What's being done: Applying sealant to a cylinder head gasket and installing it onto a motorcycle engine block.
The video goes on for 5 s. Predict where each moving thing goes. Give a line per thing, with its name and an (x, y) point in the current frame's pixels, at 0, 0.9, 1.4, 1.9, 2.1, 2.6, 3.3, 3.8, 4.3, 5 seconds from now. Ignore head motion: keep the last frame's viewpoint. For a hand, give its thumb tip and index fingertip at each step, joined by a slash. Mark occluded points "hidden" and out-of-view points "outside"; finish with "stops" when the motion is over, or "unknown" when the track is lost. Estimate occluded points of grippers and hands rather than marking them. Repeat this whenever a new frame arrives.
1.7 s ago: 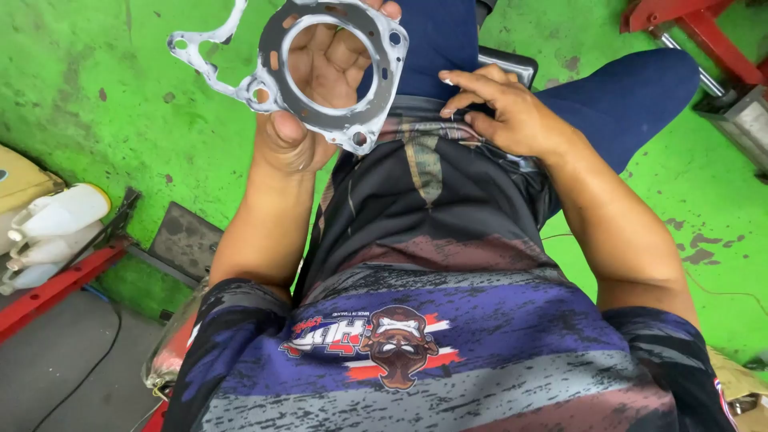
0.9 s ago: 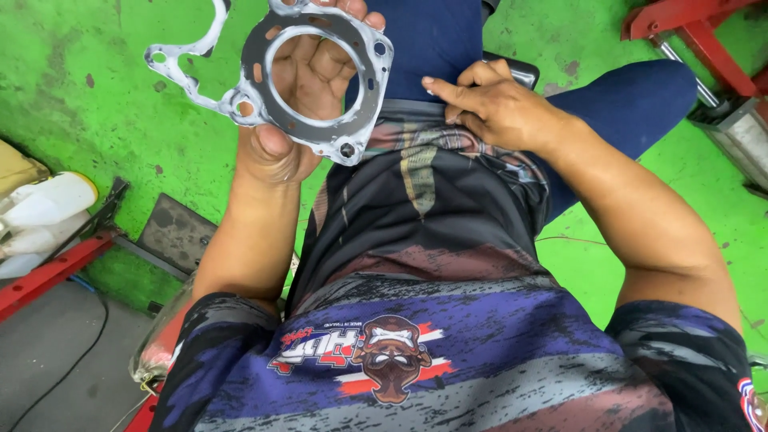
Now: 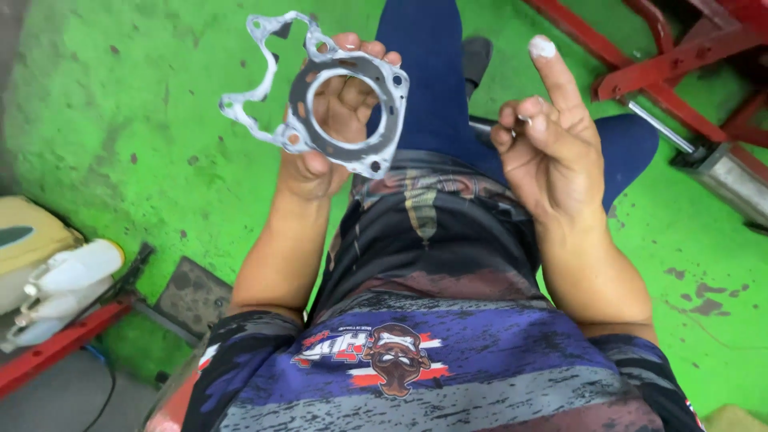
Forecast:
metal cylinder head gasket: (322, 98) (349, 178) (412, 143) (429, 138) (434, 144) (434, 155) (438, 149) (426, 146) (422, 139) (424, 151)
left hand: (321, 165)/(353, 42) (409, 257)/(330, 100) (409, 239)/(465, 77) (429, 238)/(467, 86) (432, 239)/(464, 99) (421, 242)/(473, 113) (437, 236)/(476, 98) (418, 235)/(473, 88) (413, 223)/(467, 90) (410, 234)/(472, 104)
right hand: (528, 123)/(539, 48) (474, 213)/(616, 111) (444, 166)/(560, 33) (427, 162)/(521, 22) (427, 145)/outside (441, 118)/outside (438, 133)/outside (469, 187)/(544, 81) (445, 271)/(493, 154) (493, 262)/(489, 95)

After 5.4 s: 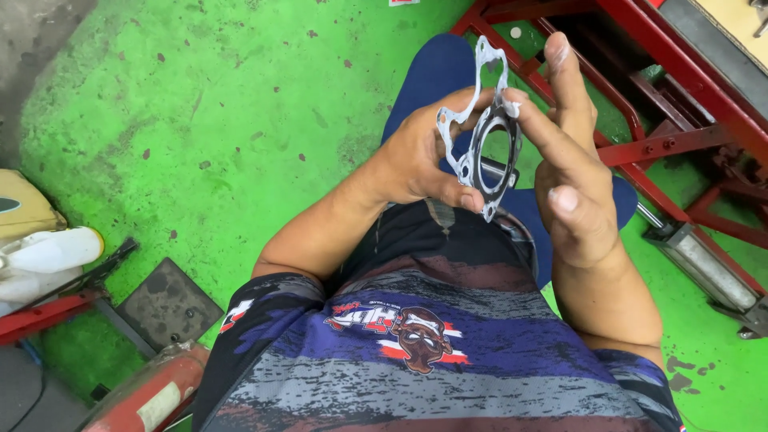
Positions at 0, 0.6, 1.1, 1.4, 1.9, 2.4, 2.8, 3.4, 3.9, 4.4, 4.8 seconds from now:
left hand: (478, 203)/(510, 93) (494, 202)/(507, 82) (509, 206)/(510, 77) (508, 207)/(512, 76) (506, 211)/(511, 80) (505, 214)/(512, 85) (504, 210)/(511, 82) (488, 205)/(515, 95) (463, 194)/(523, 122) (472, 205)/(519, 117) (479, 201)/(511, 115)
right hand: (559, 187)/(511, 99) (559, 211)/(510, 87) (565, 250)/(502, 95) (598, 268)/(522, 98) (551, 297)/(505, 117) (550, 279)/(508, 109) (544, 295)/(497, 132) (542, 306)/(486, 145) (649, 283)/(500, 151) (577, 276)/(488, 129) (535, 268)/(485, 114)

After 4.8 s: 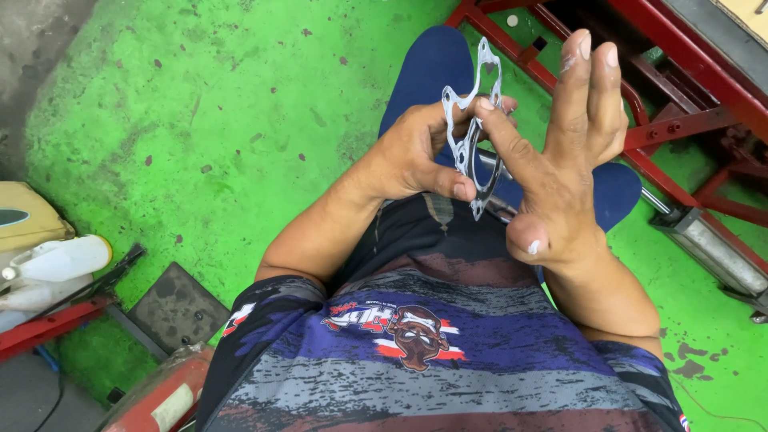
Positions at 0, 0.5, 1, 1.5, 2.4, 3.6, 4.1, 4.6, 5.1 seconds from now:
metal cylinder head gasket: (475, 132) (475, 114) (473, 116) (474, 113) (480, 102) (503, 81) stops
left hand: (472, 193)/(503, 104) (486, 184)/(498, 82) (475, 190)/(499, 84) (477, 177)/(499, 86) (482, 155)/(497, 89) (465, 135)/(470, 30) (464, 135)/(476, 34) (466, 135)/(465, 34) (459, 134)/(468, 25)
right hand: (529, 260)/(474, 104) (574, 260)/(475, 126) (595, 234)/(472, 123) (599, 250)/(464, 137) (637, 213)/(475, 129) (583, 252)/(502, 134) (567, 265)/(504, 137) (547, 258)/(504, 140) (580, 248)/(525, 133)

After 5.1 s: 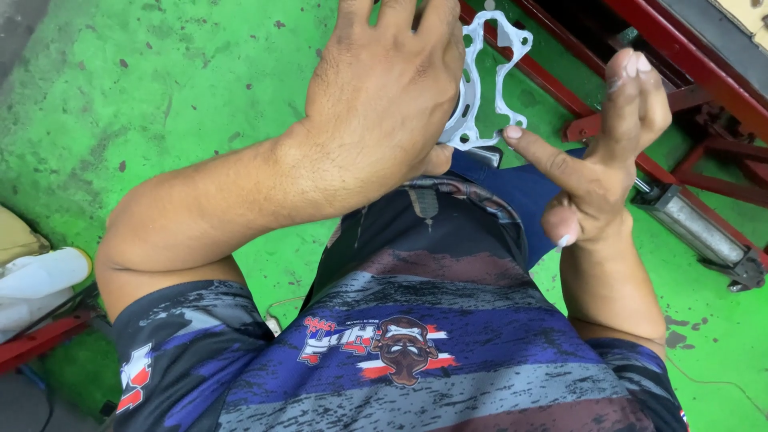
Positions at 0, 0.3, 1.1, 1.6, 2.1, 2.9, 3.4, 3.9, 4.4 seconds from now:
metal cylinder head gasket: (473, 82) (471, 87) (469, 97) (467, 100) (475, 119) (477, 125) (478, 125) (476, 149) (466, 150)
left hand: (436, 138)/(437, 26) (441, 152)/(441, 18) (432, 161)/(437, 28) (431, 160)/(434, 35) (434, 172)/(459, 55) (423, 170)/(462, 61) (423, 170)/(456, 63) (426, 197)/(482, 73) (419, 194)/(473, 88)
right hand: (561, 252)/(503, 134) (533, 253)/(483, 148) (560, 259)/(524, 126) (590, 273)/(513, 155) (563, 254)/(488, 134) (573, 234)/(523, 97) (586, 245)/(517, 111) (522, 215)/(502, 79) (524, 215)/(502, 107)

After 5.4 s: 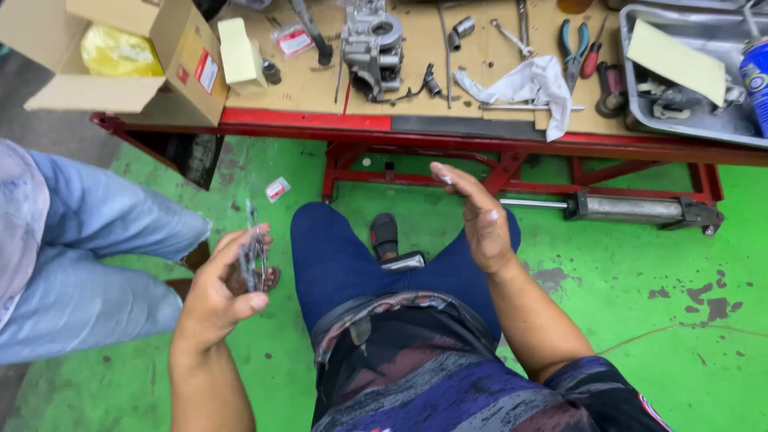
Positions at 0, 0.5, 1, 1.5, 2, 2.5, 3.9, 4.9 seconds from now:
metal cylinder head gasket: (253, 252) (229, 263) (222, 309) (248, 319) (252, 320) (252, 318) (273, 247) (309, 204)
left hand: (277, 303)/(264, 233) (199, 300)/(264, 234) (195, 337)/(258, 281) (214, 352)/(281, 296) (219, 352)/(288, 294) (217, 352)/(288, 291) (237, 275)/(304, 237) (282, 212)/(330, 193)
right hand: (499, 216)/(441, 174) (532, 223)/(487, 188) (486, 234)/(433, 215) (397, 289)/(366, 259) (409, 286)/(372, 256) (389, 282)/(362, 255) (534, 187)/(532, 157) (332, 147)/(319, 126)

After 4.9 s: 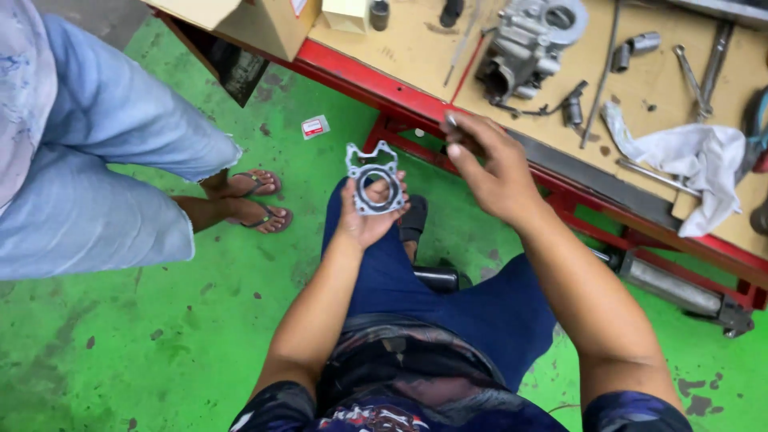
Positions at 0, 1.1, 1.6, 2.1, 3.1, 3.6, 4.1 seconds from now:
metal cylinder head gasket: (376, 181) (385, 179) (386, 179) (385, 181) (358, 195) (432, 194) outside
white rag: (702, 158) (702, 158) (693, 151) (701, 144) (703, 141) (710, 133) (695, 152)
left hand: (344, 181)/(401, 175) (368, 177)/(407, 176) (366, 176)/(408, 176) (369, 177)/(407, 177) (331, 195)/(386, 187) (402, 185)/(453, 196) outside
right hand: (452, 150)/(449, 118) (449, 65)/(408, 55) (729, 175)/(728, 169) (718, 161)/(731, 165) (714, 155)/(720, 163) (710, 149)/(711, 155) (685, 188)/(691, 161)

